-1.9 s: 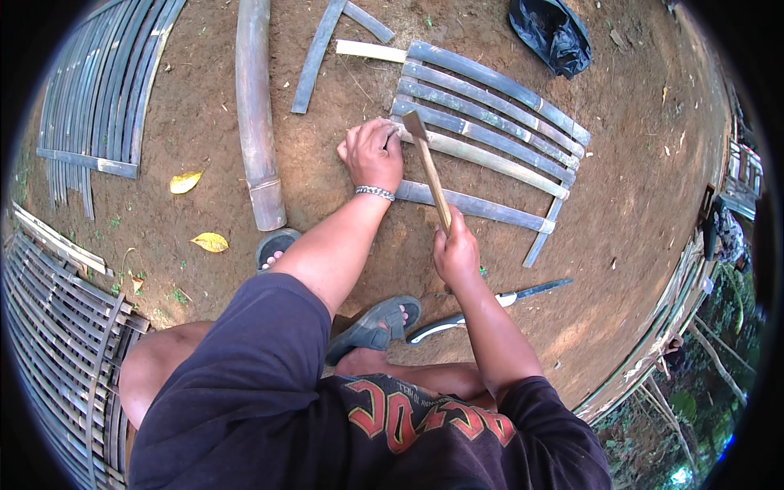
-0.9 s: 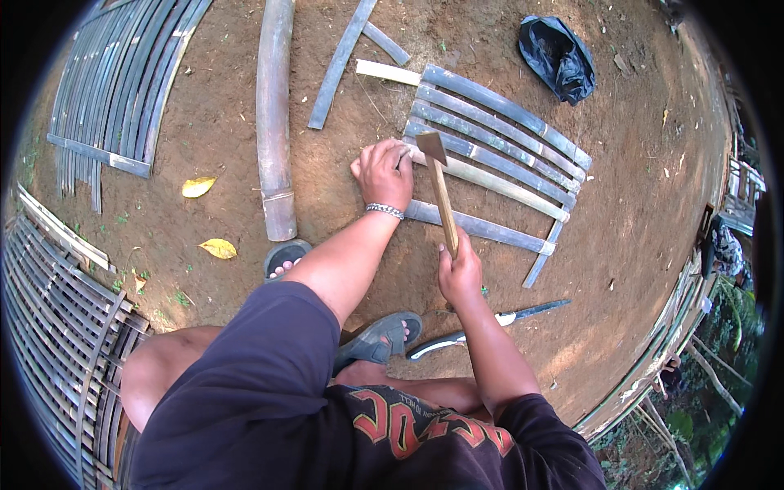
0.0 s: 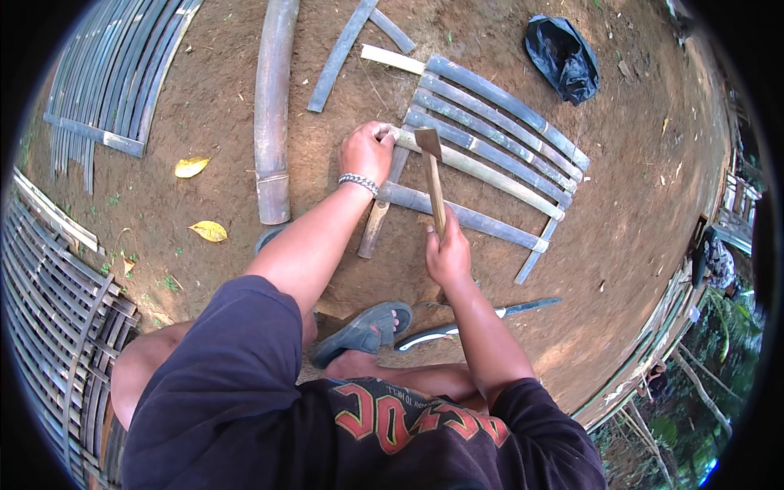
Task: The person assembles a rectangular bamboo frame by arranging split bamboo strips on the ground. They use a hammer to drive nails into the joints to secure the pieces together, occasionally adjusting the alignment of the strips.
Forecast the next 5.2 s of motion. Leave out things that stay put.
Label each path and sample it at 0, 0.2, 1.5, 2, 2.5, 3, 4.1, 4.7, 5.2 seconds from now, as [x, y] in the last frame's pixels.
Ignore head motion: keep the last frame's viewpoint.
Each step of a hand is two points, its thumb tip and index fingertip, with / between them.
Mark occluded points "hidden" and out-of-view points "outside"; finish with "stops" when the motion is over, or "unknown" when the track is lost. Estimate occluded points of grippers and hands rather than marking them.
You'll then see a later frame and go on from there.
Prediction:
wooden-handled hatchet: [435, 186] [472, 185] [444, 179] [488, 197] [437, 180] [432, 179] [494, 326] [492, 323] [485, 324]
medium-length grey bamboo strip: [339, 51] [339, 51] [339, 51] [339, 51] [339, 51] [339, 51] [339, 51] [339, 51] [333, 5]
short grey bamboo offcut: [392, 31] [392, 31] [392, 31] [392, 31] [392, 31] [392, 31] [392, 31] [377, 0] [310, 3]
short pale bamboo offcut: [393, 59] [393, 59] [393, 59] [393, 59] [393, 59] [393, 59] [423, 32] outside [325, 2]
left hand: [392, 135]/[385, 129] [393, 135]/[388, 131] [394, 134]/[391, 130] [394, 134]/[388, 130] [393, 135]/[389, 131] [391, 135]/[387, 131] [379, 29]/[385, 17] [375, 7]/outside [327, 24]/[301, 8]
right hand: [432, 229]/[445, 203] [437, 225]/[454, 199] [439, 218]/[446, 208] [445, 214]/[454, 205] [434, 222]/[441, 214] [437, 223]/[444, 214] [471, 344]/[475, 344] stops

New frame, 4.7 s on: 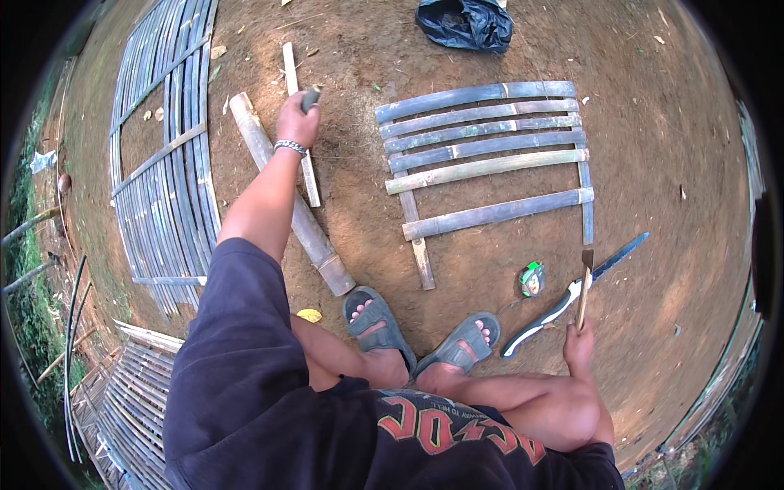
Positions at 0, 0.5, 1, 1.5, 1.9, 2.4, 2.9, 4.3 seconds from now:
wooden-handled hatchet: [584, 294] [579, 298] [585, 284] [565, 253] [519, 372] [582, 444] [657, 332] hidden
medium-length grey bamboo strip: [300, 135] [303, 122] [316, 127] [500, 175] [151, 317] hidden hidden hidden
short grey bamboo offcut: [309, 103] [278, 128] [272, 128] [375, 187] [174, 298] hidden hidden hidden
short pale bamboo offcut: [311, 98] [282, 129] [285, 130] [419, 199] [164, 326] hidden hidden hidden
left hand: [313, 107]/[310, 99] [302, 133]/[278, 133] [292, 131]/[281, 132] [383, 194]/[378, 193] [200, 306]/[193, 309] [165, 445]/[157, 440] [105, 292]/[104, 276] unknown
right hand: [571, 324]/[576, 320] [567, 326]/[574, 321] [565, 310]/[571, 309] [539, 264]/[546, 269] [502, 400]/[513, 396] [562, 478]/[562, 471] [629, 399]/[630, 375] unknown

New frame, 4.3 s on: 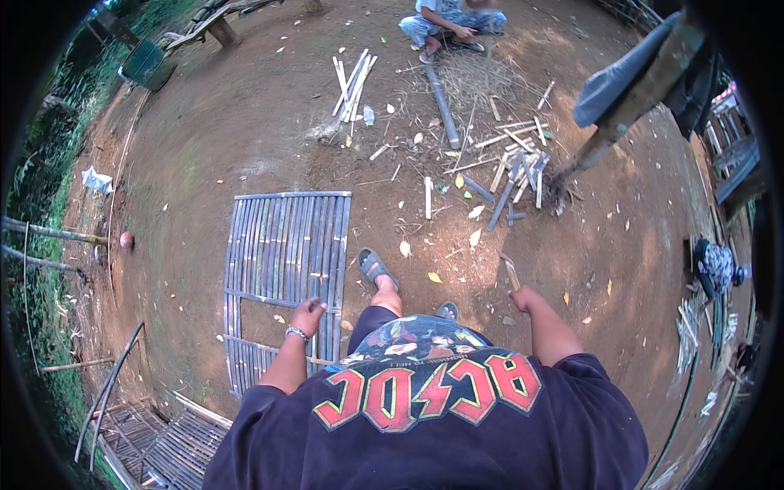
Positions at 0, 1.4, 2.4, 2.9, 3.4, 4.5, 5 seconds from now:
wooden-handled hatchet: [513, 277] [435, 130] [375, 136] [377, 158] [399, 162] [381, 402] [392, 428]
long split bamboo slat: [350, 83] [350, 83] [347, 91] [346, 74] [365, 130] [479, 294] [515, 373]
left hand: [323, 306]/[316, 301] [303, 140]/[299, 143] [345, 121]/[341, 123] [325, 106]/[322, 105] [312, 111]/[311, 111] [536, 223]/[533, 230] [553, 361]/[550, 371]
right hand: [510, 298]/[517, 300] [434, 143]/[438, 147] [363, 131]/[368, 138] [361, 158]/[366, 165] [383, 165]/[393, 173] [398, 381]/[393, 380] [410, 411]/[408, 408]

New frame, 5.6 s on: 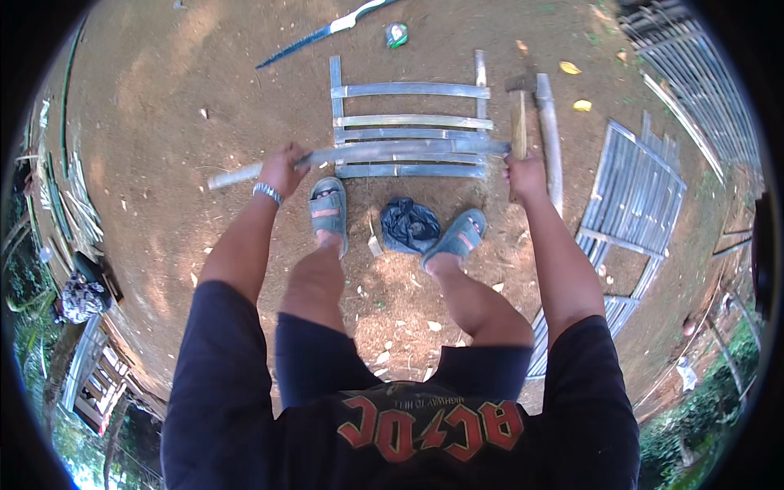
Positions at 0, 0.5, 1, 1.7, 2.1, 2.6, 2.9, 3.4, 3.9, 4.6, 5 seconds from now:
wooden-handled hatchet: [518, 126] [481, 92] [477, 93] [490, 103] [494, 126] [488, 120] [489, 105] [498, 114] [512, 157] [507, 163] [505, 163]
long split bamboo slat: [358, 152] [370, 102] stops
left hand: [305, 169]/[306, 154] [335, 113]/[334, 102] [339, 114]/[339, 106] [318, 115]/[318, 103] [322, 115]/[322, 103] [327, 113]/[330, 102] [327, 112]/[331, 101] [327, 112]/[331, 102] [327, 114]/[331, 101] [307, 116]/[308, 101] [315, 116]/[318, 101]
right hand: [504, 155]/[507, 159] [477, 113]/[484, 115] [479, 117]/[486, 117] [490, 129]/[494, 128] [492, 149]/[497, 149] [484, 142]/[491, 138] [485, 122]/[492, 120] [491, 133]/[501, 129] [505, 180]/[519, 178] [503, 188]/[524, 183] [503, 187]/[523, 182]

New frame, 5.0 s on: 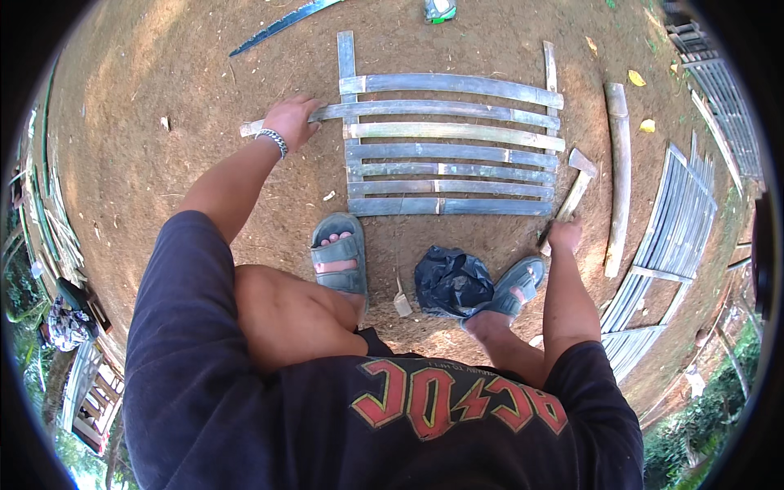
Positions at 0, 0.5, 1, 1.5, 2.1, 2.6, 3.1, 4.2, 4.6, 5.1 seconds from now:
wooden-handled hatchet: [573, 197] [582, 199] [582, 199] [582, 199] [582, 199] [582, 199] [582, 199] [572, 202] [650, 198] [598, 182]
long split bamboo slat: [398, 107] [389, 115] [415, 119] [437, 126] [511, 103] [501, 100] [438, 114] [527, 39] [678, 141] [664, 219]
left hand: [314, 125]/[317, 103] [315, 135]/[317, 116] [347, 131]/[355, 109] [345, 140]/[354, 123] [414, 157]/[423, 132] [386, 162]/[401, 146] [311, 102]/[370, 111] outside unknown
right hand: [556, 221]/[578, 213] [540, 179]/[568, 165] [497, 146]/[514, 117] [475, 144]/[492, 115] [573, 44]/[586, 36] [564, 73]/[558, 69] [559, 112]/[552, 111] [555, 201]/[556, 206] [621, 214]/[632, 195] [564, 187]/[565, 173]

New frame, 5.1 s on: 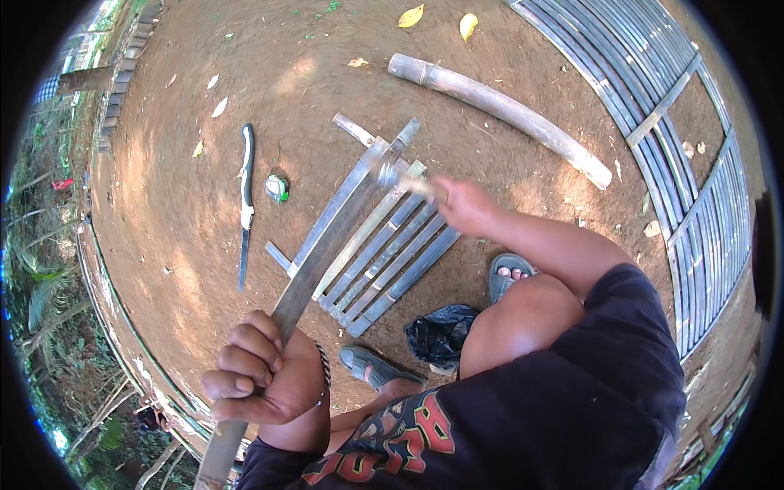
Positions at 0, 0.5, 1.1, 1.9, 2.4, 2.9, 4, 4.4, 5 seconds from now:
wooden-handled hatchet: [420, 187] [430, 169] [433, 158] [428, 167] [436, 160] [440, 156] [475, 145] [477, 177] [483, 187]
long split bamboo slat: [321, 257] [330, 237] [333, 241] [313, 236] [309, 236] [305, 250] [298, 252] [292, 238] [253, 289]
left hand: [211, 417]/[246, 387] [211, 424]/[251, 396] [208, 414]/[248, 394] [179, 380]/[215, 367] [170, 368]/[204, 355] [182, 380]/[214, 363] [188, 376]/[196, 337] [209, 335]/[209, 296] [215, 330]/[221, 282]
right hand: [436, 203]/[429, 189] [444, 193]/[435, 182] [443, 183]/[441, 176] [438, 192]/[438, 185] [437, 199]/[434, 187] [439, 192]/[437, 184] [472, 169]/[475, 166] [479, 195]/[484, 192] [510, 192]/[516, 170]

